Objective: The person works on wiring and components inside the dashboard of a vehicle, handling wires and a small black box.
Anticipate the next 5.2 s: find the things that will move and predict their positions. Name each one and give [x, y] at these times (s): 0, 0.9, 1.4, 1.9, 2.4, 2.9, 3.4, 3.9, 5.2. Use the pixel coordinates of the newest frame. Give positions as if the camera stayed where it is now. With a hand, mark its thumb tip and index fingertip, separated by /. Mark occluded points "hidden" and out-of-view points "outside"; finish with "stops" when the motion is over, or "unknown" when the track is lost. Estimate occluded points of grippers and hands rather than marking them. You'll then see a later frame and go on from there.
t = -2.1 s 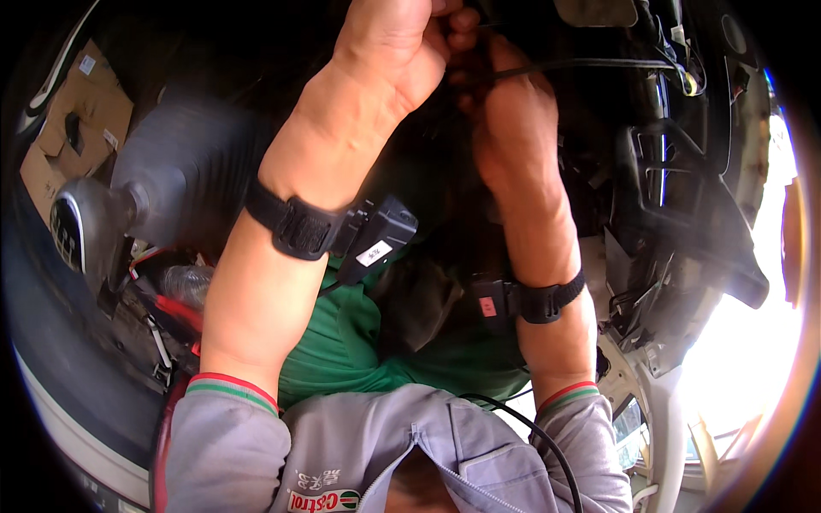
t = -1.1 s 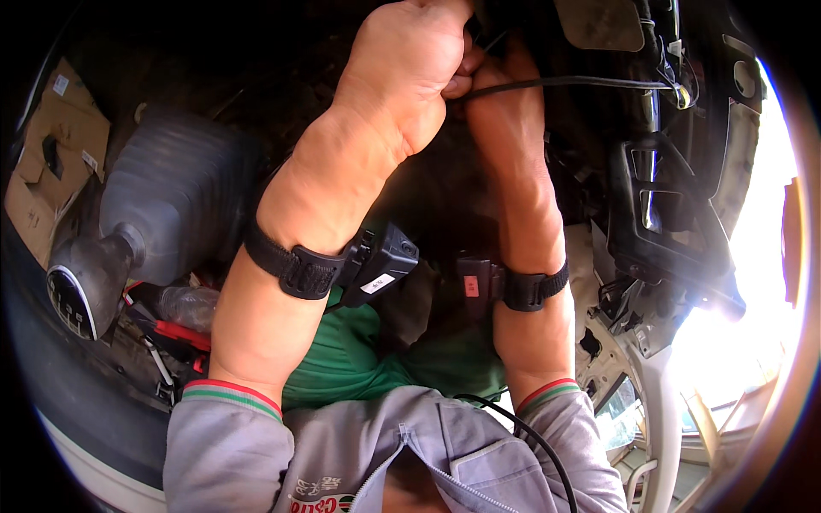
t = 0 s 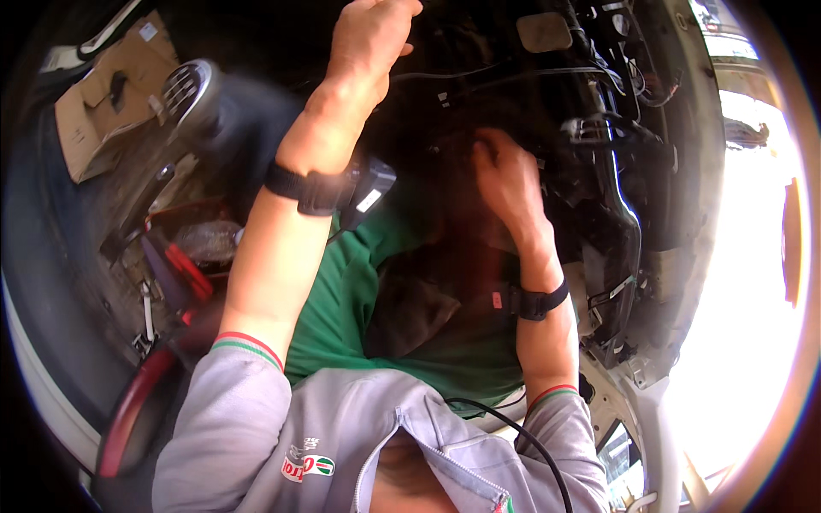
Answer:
red utility knife: [187, 271] [184, 248] [168, 252] [470, 154] [504, 147] [496, 130] [494, 113] [494, 104] [499, 90]
white zip tie: [434, 76] [434, 76] [434, 76] [434, 76] [406, 58] [476, 65] [476, 53] [482, 57] hidden
left hand: [415, 8]/[414, 16] [187, 263]/[170, 261] [179, 247]/[170, 251] [491, 190]/[472, 190] [466, 94]/[465, 69] [459, 68]/[458, 60] [453, 54]/[463, 48] [469, 56]/[464, 52] [471, 58]/[471, 56]
right hand: [483, 145]/[484, 133] [511, 158]/[511, 151] [501, 174]/[500, 165] [476, 210]/[476, 179] [516, 146]/[493, 147] [513, 114]/[490, 115] [488, 115]/[480, 126] [469, 129]/[472, 124] [468, 133]/[475, 134]

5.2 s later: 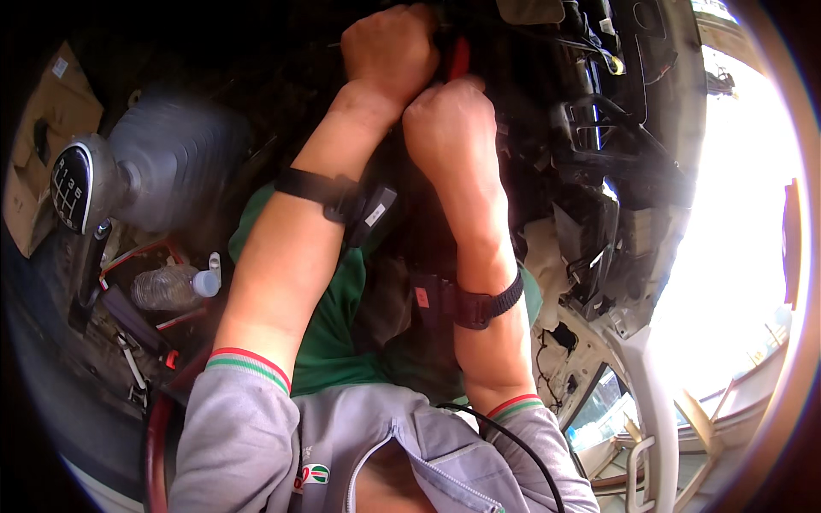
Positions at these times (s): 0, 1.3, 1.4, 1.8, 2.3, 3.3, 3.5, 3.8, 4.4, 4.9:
red utility knife: [458, 60] [477, 296] [477, 314] [445, 348] [228, 365] [200, 368] [214, 385] hidden hidden hidden
white zip tie: hidden [498, 115] [534, 356] [261, 446] [194, 393] hidden hidden hidden hidden hidden
left hand: [424, 28]/[424, 25] [389, 70]/[392, 60] [400, 161]/[406, 148] [238, 379]/[239, 368] [196, 377]/[197, 371] [191, 362]/[171, 345] [193, 364]/[175, 344] [230, 394]/[209, 364] [475, 156]/[453, 117] [450, 103]/[449, 96]
right hand: [428, 114]/[436, 114] [483, 311]/[461, 309] [486, 321]/[463, 323] [457, 358]/[432, 352] [251, 376]/[257, 366] [211, 361]/[197, 351] [215, 366]/[202, 354] [378, 293]/[367, 266] [492, 161]/[475, 157] [463, 175]/[460, 177]

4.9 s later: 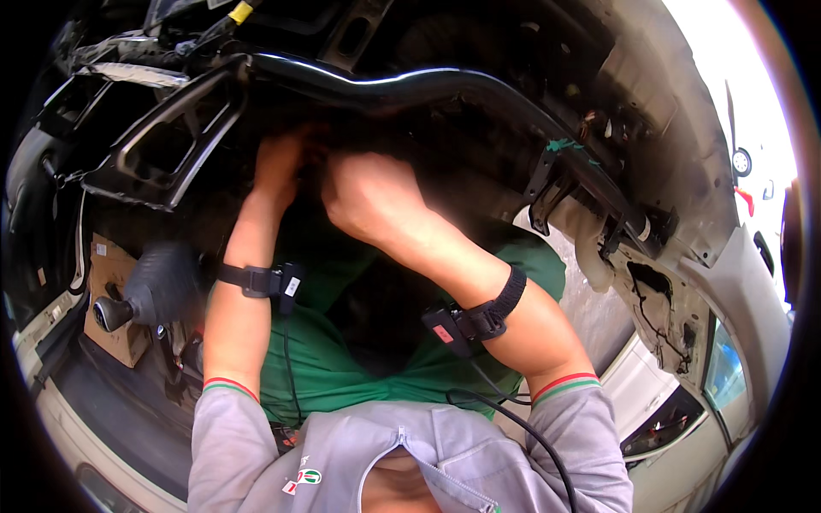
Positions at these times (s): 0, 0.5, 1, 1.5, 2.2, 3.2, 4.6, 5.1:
black wiring harness with gray plug: hidden hidden [265, 123] [283, 101] [288, 98] [295, 100] [284, 94] [262, 109]
left hand: [311, 128]/[319, 119] [331, 143]/[319, 120] [275, 133]/[283, 137] [270, 126]/[259, 109] [266, 125]/[268, 109] [268, 128]/[268, 115] [265, 137]/[263, 110] [264, 124]/[260, 95]
right hand: [334, 187]/[344, 187] [342, 187]/[352, 185] [342, 152]/[349, 127] [341, 115]/[338, 107] [341, 114]/[339, 110] [353, 102]/[347, 107] [337, 106]/[331, 111] [321, 130]/[314, 126]

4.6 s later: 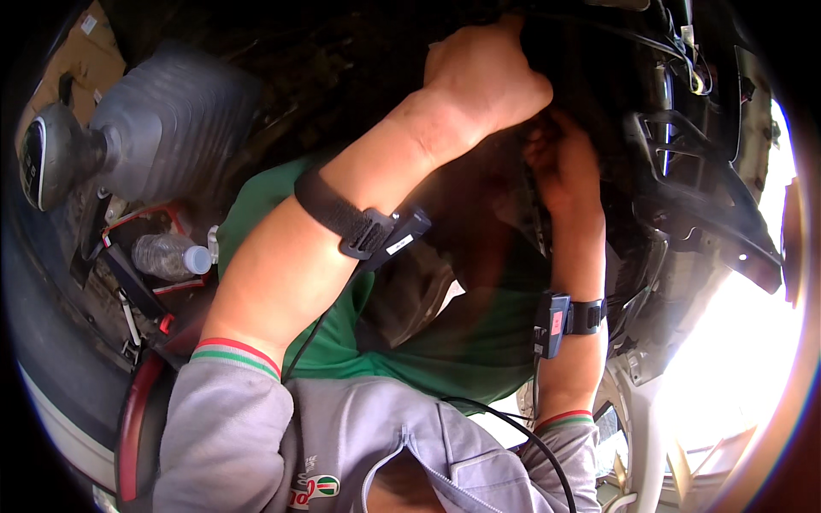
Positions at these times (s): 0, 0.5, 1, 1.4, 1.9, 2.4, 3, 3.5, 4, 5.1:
black wiring harness with gray plug: [544, 58] [533, 51] [519, 93] [479, 98] [462, 114] [412, 107] [395, 90] [434, 97] [470, 136] [468, 62]
left hand: [519, 79]/[513, 42] [530, 68]/[526, 30] [500, 73]/[512, 40] [464, 70]/[437, 47] [461, 90]/[430, 59] [446, 118]/[430, 120] [439, 47]/[441, 82] [460, 65]/[488, 89] [488, 144]/[484, 148] [455, 76]/[431, 21]
right hand: [552, 109]/[541, 104] [565, 136]/[548, 116] [533, 136]/[517, 132] [481, 185]/[486, 178] [470, 211]/[463, 200] [475, 192]/[471, 177] [426, 221]/[406, 180] [459, 195]/[434, 165] [513, 135]/[481, 127] [489, 119]/[472, 107]

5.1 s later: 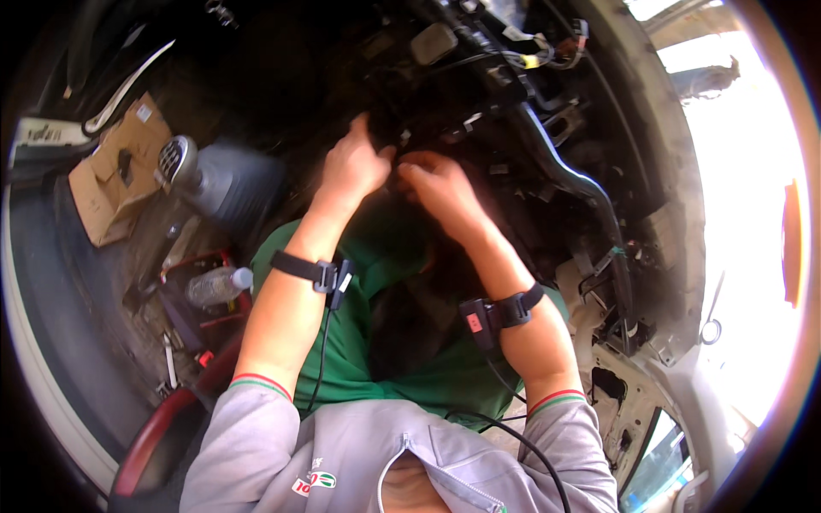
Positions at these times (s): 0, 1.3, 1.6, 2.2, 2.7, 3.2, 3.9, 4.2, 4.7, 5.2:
thin black cable: [455, 63] [323, 105] [332, 136] [358, 108] hidden hidden hidden hidden hidden hidden
yellow-taped wire bundle with connectors: [552, 54] [552, 54] [552, 54] [552, 54] [552, 54] [531, 46] outside outside [513, 13] [535, 60]
flat black box with white label: [507, 13] [507, 13] [507, 13] [507, 13] [507, 13] [507, 13] [507, 13] [507, 13] [507, 13] outside
left hand: [386, 148]/[362, 116] [181, 194]/[179, 191] [188, 277]/[185, 270] [238, 248]/[239, 226] [326, 112]/[303, 96] [514, 89]/[484, 52] outside outside [469, 48]/[457, 27] outside
right hand: [403, 166]/[399, 164] [411, 150]/[402, 152] [424, 149]/[411, 155] [420, 145]/[408, 144] [424, 147]/[410, 149] [423, 146]/[409, 146] [428, 151]/[413, 151] [429, 149]/[416, 150] [439, 141]/[423, 144] [438, 135]/[422, 141]

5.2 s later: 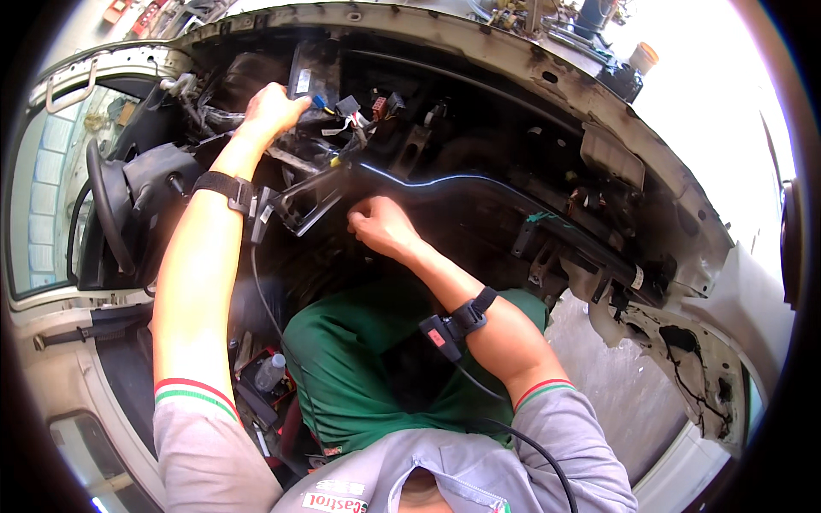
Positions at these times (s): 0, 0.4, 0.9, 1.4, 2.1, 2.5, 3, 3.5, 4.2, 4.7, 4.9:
yellow-taped wire bundle with connectors: [358, 128] [358, 128] [358, 128] [358, 128] [341, 118] [308, 139] [338, 126] [379, 117] [380, 122] stops
flat black box with white label: [316, 77] [322, 83] [229, 58] [247, 314] [321, 326] stops
left hand: [309, 99]/[283, 97] [302, 106]/[294, 115] [200, 92]/[211, 91] [241, 360]/[257, 367] [310, 362]/[325, 367] [311, 361]/[322, 373] [314, 360]/[326, 367] stops
right hand: [355, 217]/[355, 225] [357, 218]/[357, 225] [345, 202]/[343, 193] [371, 150]/[384, 135] [333, 142]/[335, 120] [311, 158]/[303, 120] [339, 144]/[325, 126] [373, 124]/[365, 118] [371, 136]/[369, 118] [370, 138]/[380, 114] [367, 140]/[384, 122]

